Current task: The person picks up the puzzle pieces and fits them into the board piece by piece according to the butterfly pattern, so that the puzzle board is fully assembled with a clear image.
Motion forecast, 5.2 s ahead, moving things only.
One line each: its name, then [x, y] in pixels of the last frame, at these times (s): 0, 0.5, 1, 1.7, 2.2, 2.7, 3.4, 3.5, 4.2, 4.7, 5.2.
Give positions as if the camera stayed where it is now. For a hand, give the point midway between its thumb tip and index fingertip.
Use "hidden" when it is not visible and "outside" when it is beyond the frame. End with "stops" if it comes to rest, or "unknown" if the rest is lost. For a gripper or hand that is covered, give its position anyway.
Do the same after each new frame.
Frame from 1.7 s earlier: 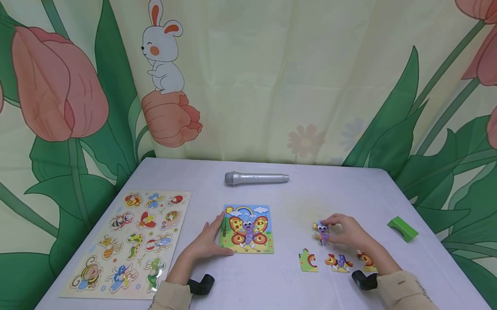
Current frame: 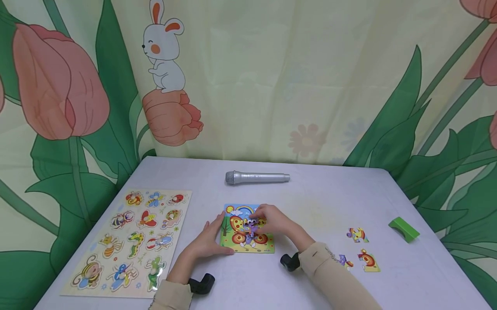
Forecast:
right hand: [254, 226] [250, 228] [249, 228] [249, 226] [256, 224] [272, 220] [314, 220] [322, 220] [358, 235] [365, 238] [366, 238]

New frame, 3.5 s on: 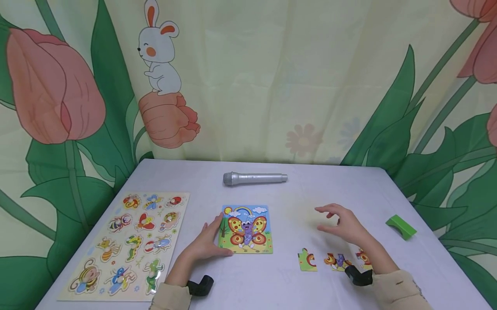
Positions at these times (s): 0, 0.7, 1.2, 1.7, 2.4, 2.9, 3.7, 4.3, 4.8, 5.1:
yellow upper wing puzzle piece: [355, 233] [355, 233] [355, 233] [355, 233] [333, 225] [303, 223] [266, 221] [260, 224] stops
right hand: [320, 219] [355, 234] [362, 236] [364, 236] [340, 230] [310, 228] [274, 225] [265, 228] stops

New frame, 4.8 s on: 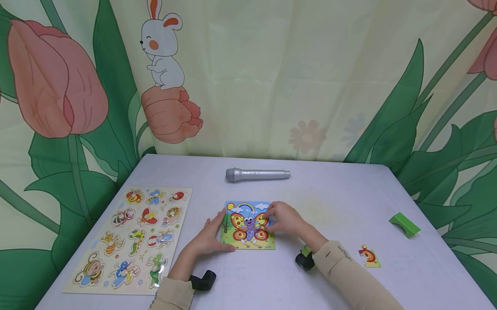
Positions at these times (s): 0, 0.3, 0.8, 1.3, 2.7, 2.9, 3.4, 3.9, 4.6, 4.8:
green corner puzzle piece: [306, 250] [306, 250] [306, 250] [306, 250] [306, 250] [306, 250] [310, 256] [309, 259] [300, 252] [294, 248]
right hand: [266, 226] [266, 227] [265, 227] [263, 228] [293, 233] [300, 242] [310, 257] [312, 259] [304, 252] [296, 249]

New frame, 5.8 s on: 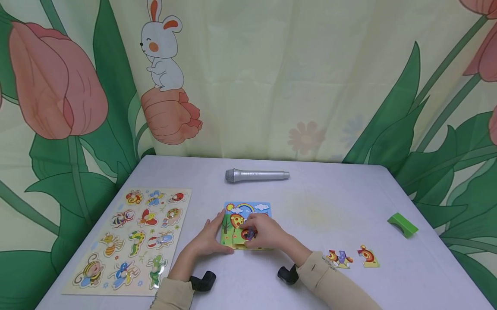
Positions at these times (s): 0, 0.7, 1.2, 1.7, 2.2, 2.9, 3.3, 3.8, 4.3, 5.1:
right hand: [245, 238] [235, 239] [235, 239] [234, 239] [234, 239] [239, 236] [254, 235] [284, 238] [315, 243] [342, 260]

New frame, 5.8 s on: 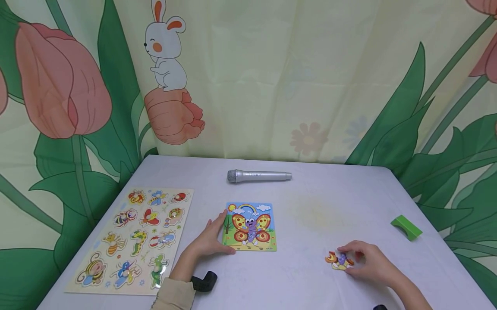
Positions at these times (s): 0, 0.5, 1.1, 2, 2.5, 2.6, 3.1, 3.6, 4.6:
purple butterfly body puzzle piece: [339, 260] [327, 251] [297, 241] [253, 237] stops
right hand: [343, 263] [330, 253] [299, 245] [257, 241] [251, 242] [251, 242] [251, 242] [251, 241] [283, 236]

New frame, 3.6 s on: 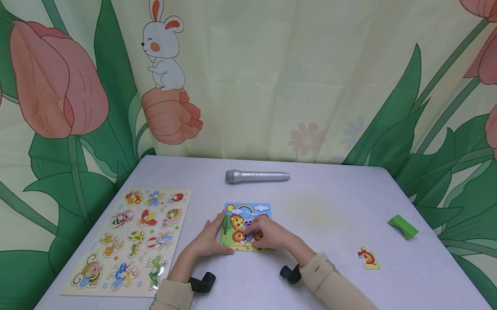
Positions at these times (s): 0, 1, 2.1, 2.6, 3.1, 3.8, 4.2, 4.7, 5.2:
orange lower wing puzzle piece: [369, 258] [369, 258] [369, 258] [369, 258] [368, 257] [368, 258] [353, 250] [321, 239] [288, 232]
right hand: [250, 241] [282, 236] [345, 241] [366, 253] [371, 259] [372, 261] [356, 254] [325, 243] [291, 236]

